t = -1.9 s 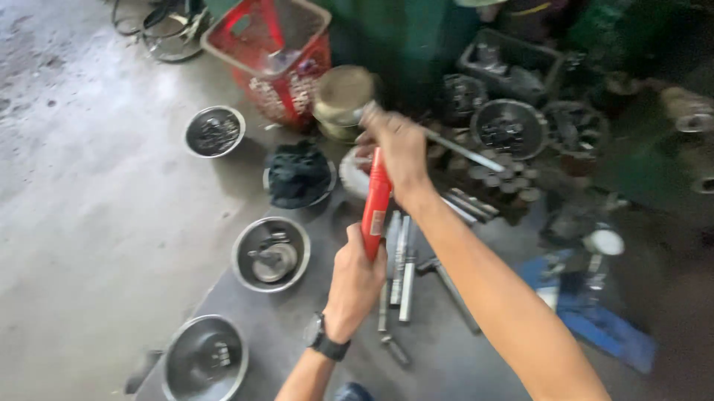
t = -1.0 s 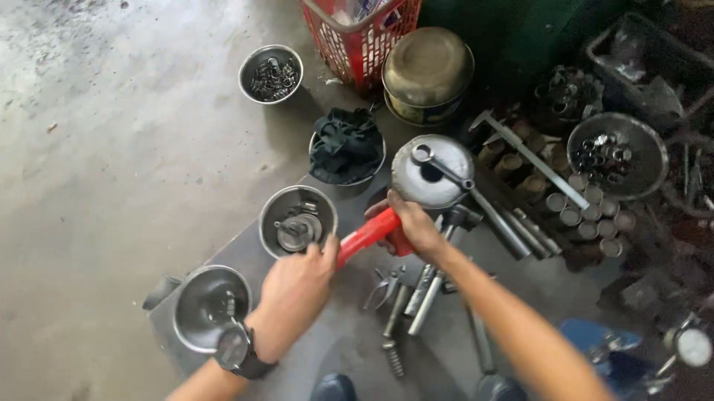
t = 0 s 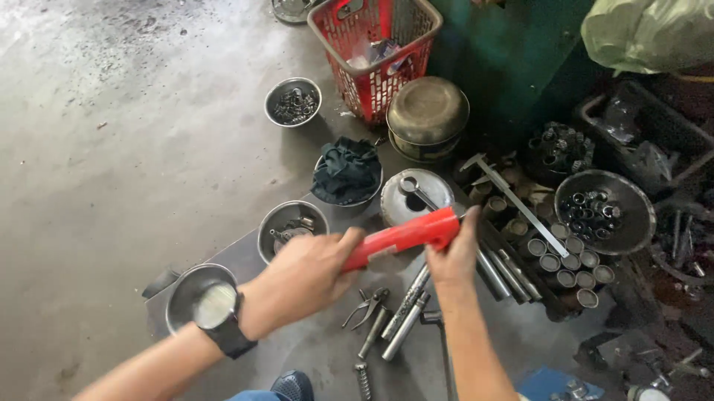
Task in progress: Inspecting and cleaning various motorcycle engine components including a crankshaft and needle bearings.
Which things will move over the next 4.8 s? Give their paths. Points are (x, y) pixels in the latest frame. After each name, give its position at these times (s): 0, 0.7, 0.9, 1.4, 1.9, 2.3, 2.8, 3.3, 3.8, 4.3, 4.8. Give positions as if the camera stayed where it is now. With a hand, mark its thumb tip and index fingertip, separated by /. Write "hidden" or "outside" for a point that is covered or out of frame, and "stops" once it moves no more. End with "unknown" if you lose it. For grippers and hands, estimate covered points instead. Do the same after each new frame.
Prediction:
red plastic parts package: (399, 239) (393, 262) (400, 276) (347, 67) hidden hidden hidden hidden hidden hidden hidden
steel connecting rod: (425, 198) (425, 198) (425, 198) (425, 198) (425, 198) (425, 211) (418, 298) (419, 303) (416, 306) (406, 290) (358, 280)
steel crank pin: hidden (432, 206) (431, 233) (443, 271) (454, 284) hidden hidden hidden hidden hidden (418, 255)
left hand: (354, 275)/(355, 246) (378, 302)/(374, 283) (376, 304)/(368, 287) (336, 120)/(332, 103) (395, 192)/(422, 163) (407, 218)/(417, 179) (418, 261)/(443, 261) (422, 266)/(442, 265) (418, 272)/(439, 271) (416, 268)/(427, 261) (357, 250)/(370, 242)
right hand: (475, 211)/(450, 211) (445, 204)/(430, 212) (449, 230)/(432, 236) (457, 256)/(449, 255) (469, 255)/(461, 273) (484, 252)/(477, 259) (521, 249)/(537, 244) (575, 259)/(583, 255) (514, 255)/(536, 248) (491, 250)/(487, 252) (428, 242)/(418, 236)

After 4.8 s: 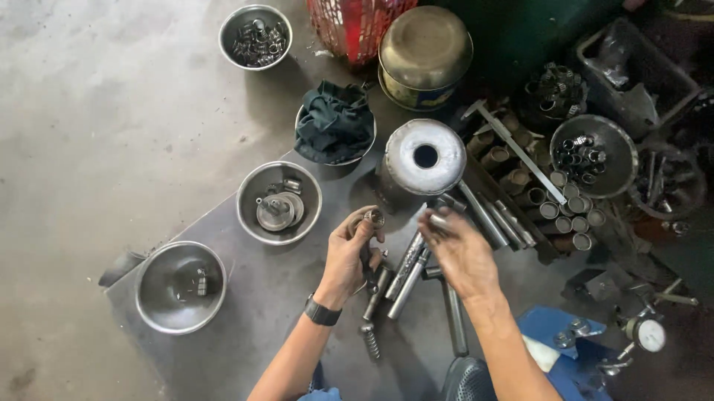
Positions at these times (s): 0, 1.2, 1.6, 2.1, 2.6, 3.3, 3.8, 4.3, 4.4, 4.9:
steel connecting rod: (369, 252) (375, 273) (375, 266) (385, 272) (390, 271) (389, 269) (438, 255) (459, 254) (463, 253) (474, 252)
steel crank pin: (440, 222) (413, 241) (409, 246) (402, 243) (401, 245) (401, 247) hidden hidden hidden hidden
silver needle bearing: (375, 216) (392, 238) (396, 244) (391, 241) (391, 241) hidden hidden hidden hidden hidden
left hand: (370, 221)/(380, 210) (395, 247)/(396, 230) (391, 242)/(396, 240) (380, 237)/(387, 215) (386, 242)/(392, 219) (372, 229)/(402, 226) (460, 198)/(471, 219) (468, 195)/(483, 214) (473, 194)/(489, 213) (489, 196)/(501, 213)
right hand: (450, 207)/(438, 201) (411, 255)/(412, 231) (406, 257)/(406, 237) (398, 254)/(402, 236) (397, 255)/(400, 237) (408, 258)/(404, 244) (535, 195)/(531, 194) (586, 195)/(583, 201) (579, 202)/(584, 210) (536, 204)/(540, 212)

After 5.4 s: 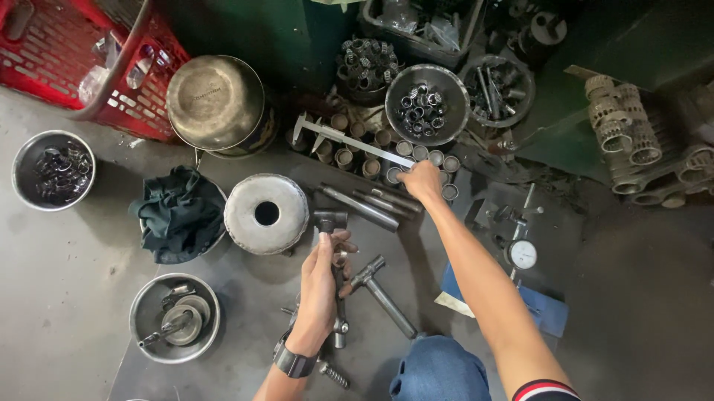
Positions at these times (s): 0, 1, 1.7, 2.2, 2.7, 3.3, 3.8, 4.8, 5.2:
steel connecting rod: (338, 292) (368, 278) (365, 274) (364, 274) (315, 226) (281, 221) (257, 217) stops
steel crank pin: hidden hidden hidden hidden (448, 179) (287, 211) stops
shallow steel pan: (215, 101) (215, 101) (215, 101) (215, 101) (215, 101) (215, 101) (222, 97) (229, 393) (248, 369)
left hand: (323, 235)/(349, 234) (364, 225)/(391, 230) (358, 221)/(386, 225) (359, 222)/(387, 227) (312, 210)/(308, 186) (246, 192)/(217, 170) (259, 266)/(242, 241) outside/(171, 384) (225, 398)/(209, 398)
right hand: (398, 175)/(410, 181) (437, 198)/(446, 194) (451, 197)/(448, 190) (445, 200)/(443, 197) (439, 187)/(438, 174) (297, 183)/(285, 172) (267, 111)/(269, 116) (278, 386)/(282, 376) (294, 386)/(287, 385)

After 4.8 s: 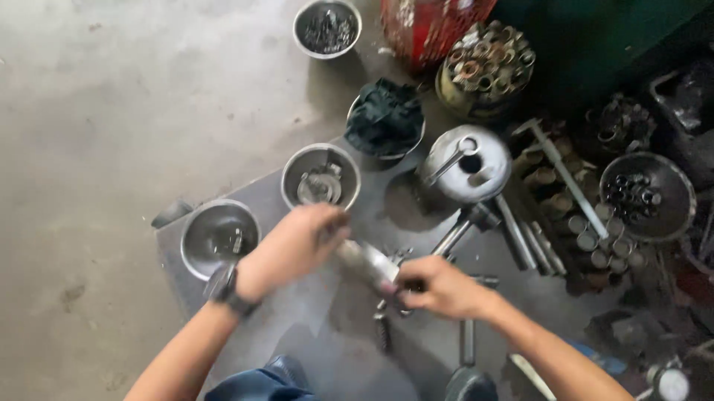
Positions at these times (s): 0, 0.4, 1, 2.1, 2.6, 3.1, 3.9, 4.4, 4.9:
shallow steel pan: (368, 265) (328, 270) (321, 272) stops
small dark cup of needle rollers: hidden hidden (597, 273) (332, 286) (300, 273) (300, 268) (309, 268) (320, 271) (610, 271)
left hand: (341, 241)/(350, 218) (300, 274)/(288, 263) (396, 290)/(400, 277) (276, 286)/(269, 285) (283, 290)/(288, 292) (284, 289)/(288, 291) (279, 291)/(282, 290) (283, 276)/(285, 268) (429, 240)/(438, 218)
right hand: (397, 296)/(400, 293) (348, 316)/(344, 310) (554, 268)/(575, 268) (332, 298)/(327, 273) (305, 292)/(288, 271) (306, 286)/(291, 265) (312, 286)/(300, 264) (316, 288)/(317, 258) (588, 278)/(605, 261)

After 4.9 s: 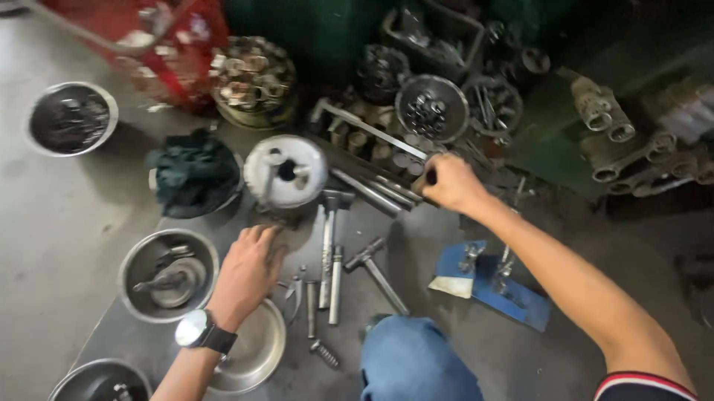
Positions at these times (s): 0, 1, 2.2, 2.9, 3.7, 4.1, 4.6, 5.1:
tin can full of bearing cages: (253, 80) (253, 80) (249, 89) (256, 81) (192, 162) stops
left hand: (284, 253)/(279, 230) (294, 220)/(287, 200) (302, 231)/(293, 209) (310, 225)/(301, 209) (313, 211)/(302, 198) (311, 213)/(302, 200) (313, 218)/(307, 200) (311, 216)/(303, 195)
right hand: (423, 190)/(426, 170) (431, 174)/(443, 160) (292, 92)/(292, 95) (300, 84)/(302, 89) (234, 144)/(240, 146) (241, 141)/(236, 150) (264, 80)/(268, 79) (286, 102)/(280, 94)

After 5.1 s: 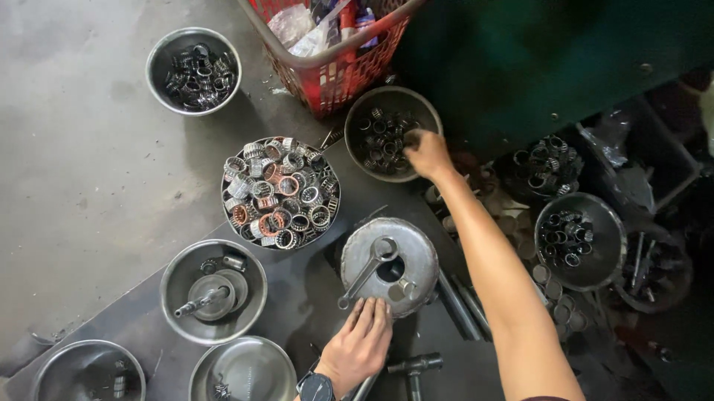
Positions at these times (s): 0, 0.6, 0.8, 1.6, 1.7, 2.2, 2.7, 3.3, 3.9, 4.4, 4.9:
steel needle bearing cage: hidden (411, 122) (417, 112) outside outside outside (363, 312) hidden hidden hidden hidden
steel needle bearing cage: hidden hidden hidden hidden hidden hidden hidden hidden hidden (370, 164) (386, 157)
left hand: (381, 337)/(384, 306) (382, 335)/(385, 308) (383, 336)/(386, 309) outside outside outside outside (379, 357)/(381, 324) (377, 352)/(381, 322) (378, 347)/(381, 320) (383, 351)/(385, 321)
right hand: (408, 149)/(408, 136) (408, 124)/(407, 116) (411, 119)/(417, 103) outside outside outside (353, 336)/(355, 314) (421, 140)/(432, 126) (407, 156)/(406, 153) (373, 163)/(373, 156) (383, 166)/(394, 141)

